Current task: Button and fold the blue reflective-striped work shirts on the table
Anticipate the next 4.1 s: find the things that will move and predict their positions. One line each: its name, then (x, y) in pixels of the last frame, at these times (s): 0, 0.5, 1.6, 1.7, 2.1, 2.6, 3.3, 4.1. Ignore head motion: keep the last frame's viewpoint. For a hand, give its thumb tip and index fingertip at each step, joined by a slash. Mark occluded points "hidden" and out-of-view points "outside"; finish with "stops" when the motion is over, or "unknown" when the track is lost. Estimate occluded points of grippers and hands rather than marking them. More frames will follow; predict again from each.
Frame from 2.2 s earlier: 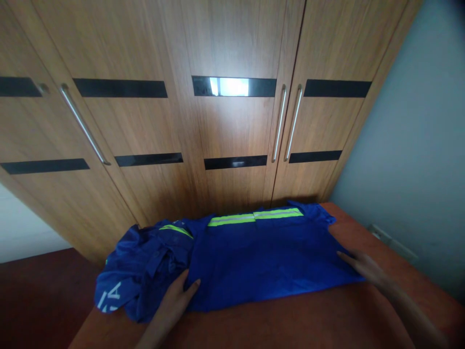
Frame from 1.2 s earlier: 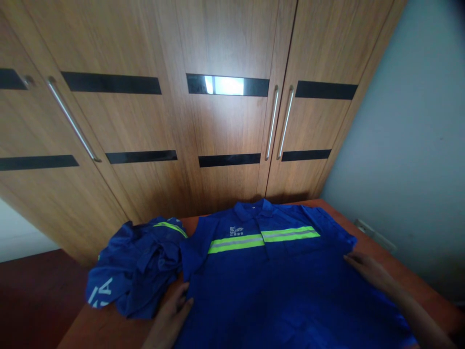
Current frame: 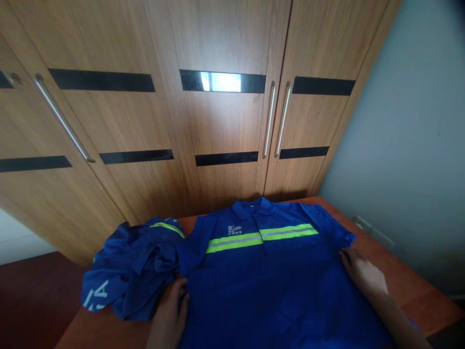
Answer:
left hand: (187, 294)/(190, 282) (251, 334)/(257, 296) unknown
right hand: (343, 254)/(342, 251) (281, 311)/(276, 280) (297, 292)/(297, 266) (297, 292)/(297, 266) unknown

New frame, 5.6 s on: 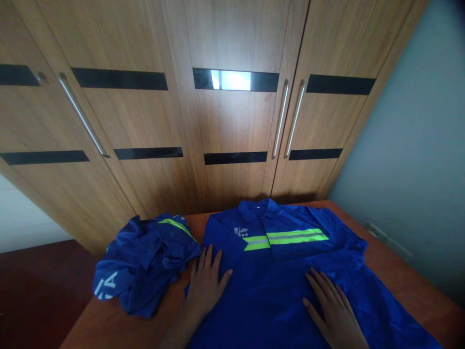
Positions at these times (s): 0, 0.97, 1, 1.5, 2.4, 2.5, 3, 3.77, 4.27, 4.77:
blue reflective-striped work shirt: (278, 279) (288, 269) (288, 269) (290, 267) (288, 268) (291, 268) (292, 266) (292, 266) (291, 266) (285, 264)
left hand: (229, 270)/(221, 252) (183, 299)/(199, 278) (181, 301)/(199, 278) (181, 292)/(190, 283) (186, 289)/(196, 268) (185, 288)/(195, 270) (184, 293)/(190, 287) (184, 293)/(195, 276) (184, 295)/(190, 293) (191, 293)/(198, 284)
right hand: (306, 302)/(306, 276) (218, 224)/(219, 218) (216, 223)/(218, 217) (217, 220)/(219, 216) (217, 221)/(220, 213) (216, 218)/(218, 212) (217, 221)/(219, 216) (213, 217)/(215, 213) (212, 217)/(214, 214) (223, 229)/(217, 221)

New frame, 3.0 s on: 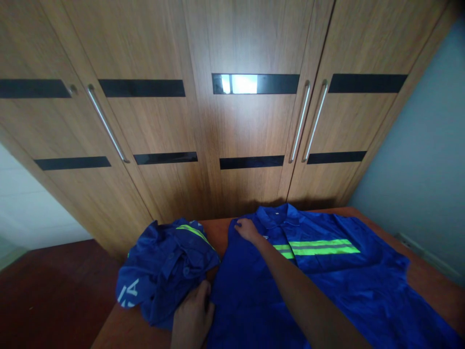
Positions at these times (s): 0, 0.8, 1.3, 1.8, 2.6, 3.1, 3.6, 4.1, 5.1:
blue reflective-striped work shirt: (318, 279) (318, 280) (317, 280) (312, 277) (301, 287) (301, 287) (301, 287) (299, 288) (296, 282)
left hand: (204, 303)/(210, 296) (204, 303)/(215, 284) (205, 305)/(211, 302) (213, 305)/(220, 295) (246, 291)/(247, 265) (245, 290)/(246, 265) (245, 289)/(245, 265) (246, 290)/(245, 265) (254, 257)/(249, 240)
right hand: (233, 226)/(234, 221) (229, 222)/(230, 218) (228, 222)/(230, 218) (241, 235)/(234, 227) (368, 234)/(373, 233) (368, 235)/(373, 242) (392, 242)/(387, 243) (356, 286)/(346, 267) (314, 230)/(314, 221)

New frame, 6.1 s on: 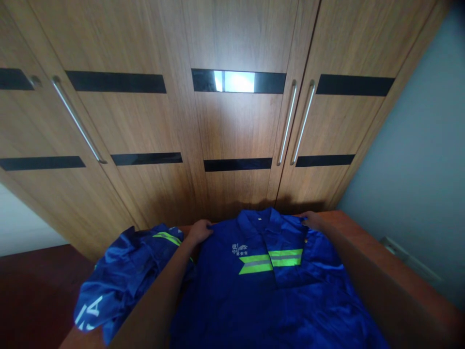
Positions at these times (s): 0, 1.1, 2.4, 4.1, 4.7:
blue reflective-striped work shirt: (278, 288) (291, 322) (285, 299) (289, 301) (289, 308)
right hand: (295, 220)/(295, 217) (385, 333)/(367, 314) (310, 258)/(308, 242) (359, 266)/(357, 259) (360, 279)/(346, 267)

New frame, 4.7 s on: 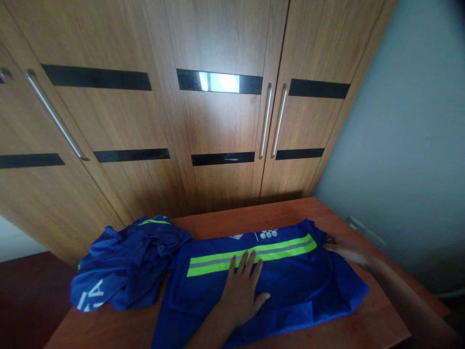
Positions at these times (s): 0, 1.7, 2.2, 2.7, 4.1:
blue reflective-striped work shirt: (267, 274) (272, 278) (234, 284) (223, 282) (224, 283)
left hand: (271, 297)/(265, 261) outside/(307, 332) unknown

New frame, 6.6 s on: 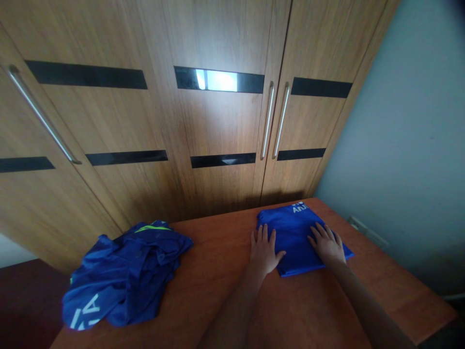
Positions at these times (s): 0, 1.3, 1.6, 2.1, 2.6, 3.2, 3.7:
blue reflective-striped work shirt: (296, 238) (306, 240) stops
dark blue reflective-striped work shirt: (127, 276) (184, 278) (222, 283) (220, 286) (219, 290) (222, 293) (217, 293)
left hand: (286, 253)/(275, 230) (186, 267)/(183, 250) (218, 275)/(218, 257) (205, 267)/(208, 266) (182, 263)/(186, 262) (202, 279)/(207, 270) (221, 318)/(219, 272)
right hand: (311, 237)/(312, 228) (249, 258)/(247, 247) (245, 250)/(242, 243) (245, 268)/(242, 256) (252, 259)/(251, 258) (253, 275)/(254, 261) (246, 255)/(240, 245)

